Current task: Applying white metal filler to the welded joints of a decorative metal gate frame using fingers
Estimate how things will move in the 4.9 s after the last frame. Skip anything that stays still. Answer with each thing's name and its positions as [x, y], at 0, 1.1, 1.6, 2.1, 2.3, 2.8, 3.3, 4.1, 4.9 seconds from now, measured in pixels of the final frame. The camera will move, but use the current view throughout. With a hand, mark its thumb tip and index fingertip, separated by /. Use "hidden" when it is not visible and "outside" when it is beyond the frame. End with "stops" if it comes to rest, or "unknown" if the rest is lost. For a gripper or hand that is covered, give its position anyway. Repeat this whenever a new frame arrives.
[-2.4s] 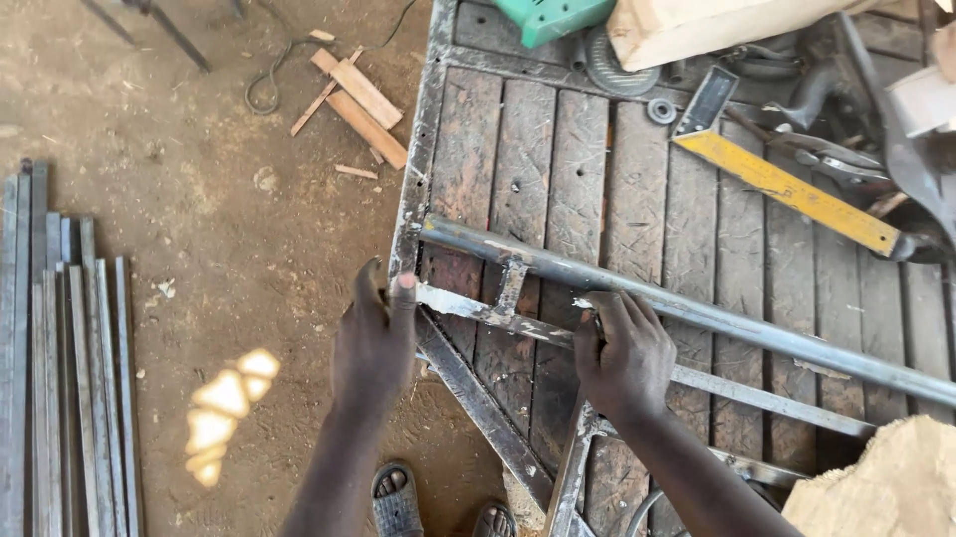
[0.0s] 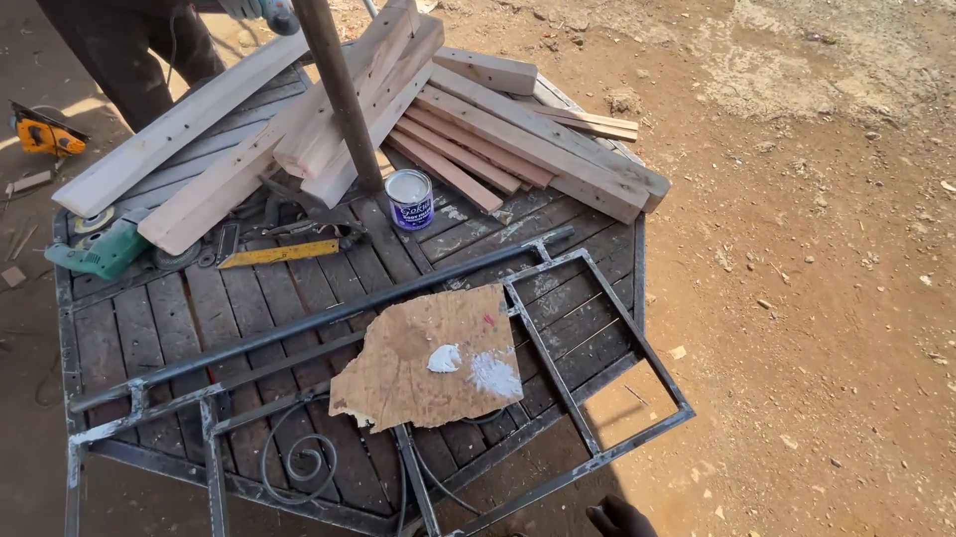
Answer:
plywood board with white filler: [429, 358] [429, 358] [429, 358] [429, 358] [429, 358] [428, 361] [447, 361] [478, 318] [498, 322]
right hand: [588, 506]/[606, 520] [507, 326]/[483, 310] [512, 329]/[489, 323] [514, 330]/[497, 329] [544, 352]/[534, 340] [569, 366]/[557, 354] [516, 314]/[493, 310] [554, 300]/[518, 300] [578, 297]/[536, 291]

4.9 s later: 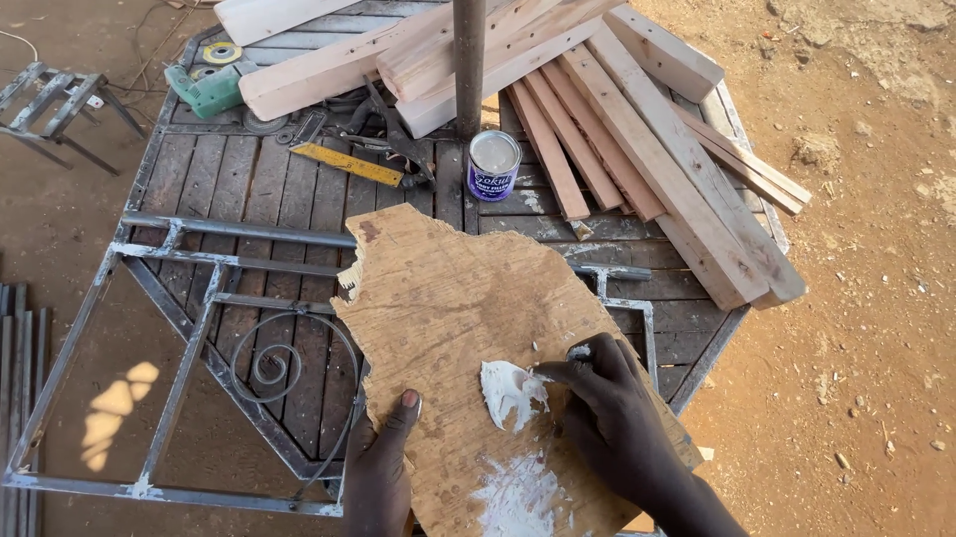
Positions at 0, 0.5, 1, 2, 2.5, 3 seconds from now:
plywood board with white filler: [493, 362] [485, 370] [487, 373] [474, 404] [467, 410] [418, 426]
left hand: [408, 392]/[406, 396] [402, 395]/[366, 450] [405, 393]/[373, 407] [388, 408]/[362, 460] [378, 437]/[342, 497] [333, 447]/[290, 505]
right hand: [581, 406]/[535, 372] [576, 417]/[530, 400] [583, 421]/[541, 405] [554, 462]/[515, 440] [537, 473]/[501, 452] [478, 532]/[430, 484]

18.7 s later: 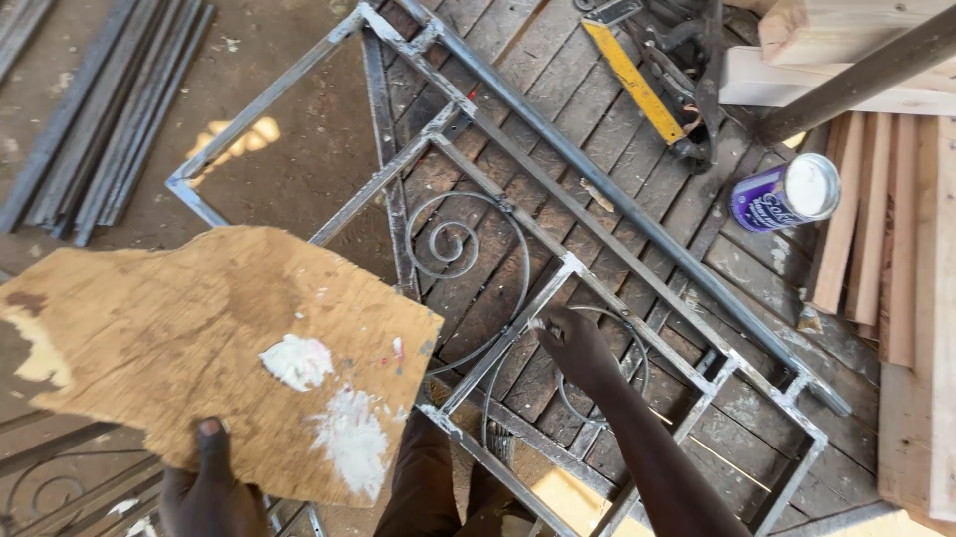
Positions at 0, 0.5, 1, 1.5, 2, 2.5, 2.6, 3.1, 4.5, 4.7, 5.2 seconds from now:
plywood board with white filler: [232, 355] [398, 453] [504, 484] [542, 492] outside outside outside outside outside outside outside
left hand: [211, 424]/[211, 415] [378, 523]/outside outside outside outside outside outside outside outside outside outside
right hand: [535, 334]/[540, 328] [588, 413]/[591, 378] [655, 478]/[645, 416] outside/[609, 494] outside outside/[639, 474] outside/[617, 453] [518, 495]/[488, 450] [482, 437]/[461, 406] [486, 436]/[463, 399] [485, 448]/[441, 424]

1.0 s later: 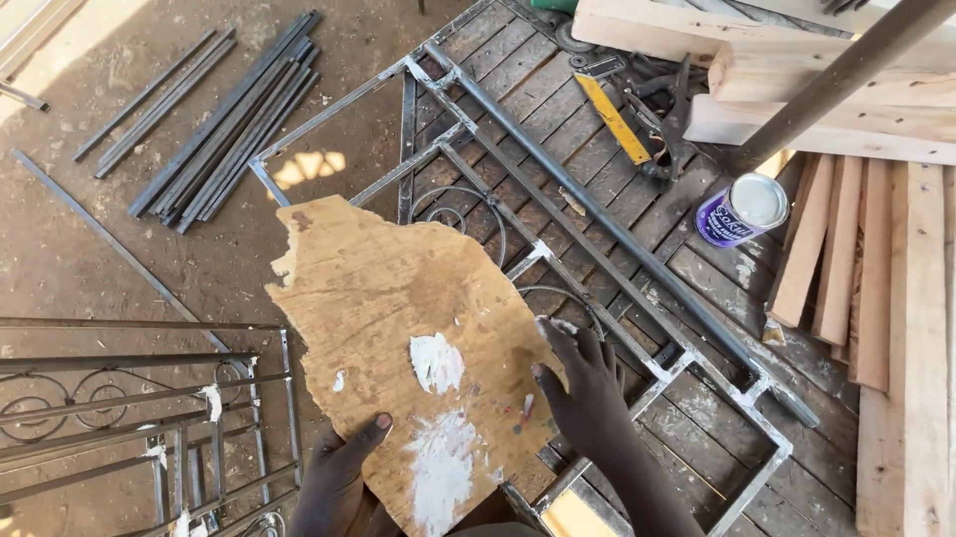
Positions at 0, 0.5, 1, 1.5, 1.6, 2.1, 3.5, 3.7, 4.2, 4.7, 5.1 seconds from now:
plywood board with white filler: [415, 343] [443, 352] [412, 373] [197, 435] [157, 468] [179, 497] [146, 509] [152, 504] [161, 496] [156, 505] [160, 504]
left hand: [389, 414]/[368, 430] [406, 417]/[381, 436] [387, 445]/[374, 439] [221, 503]/[205, 477] [194, 527]/[180, 517] outside outside outside outside outside outside
right hand: [541, 366]/[540, 319] [512, 395]/[490, 355] [479, 425]/[456, 391] [522, 387]/[513, 338] [508, 403]/[513, 343] [451, 412]/[434, 372] [436, 373]/[425, 348] [442, 378]/[429, 345] [439, 386]/[407, 362] [445, 380]/[422, 357] [435, 383]/[413, 357]

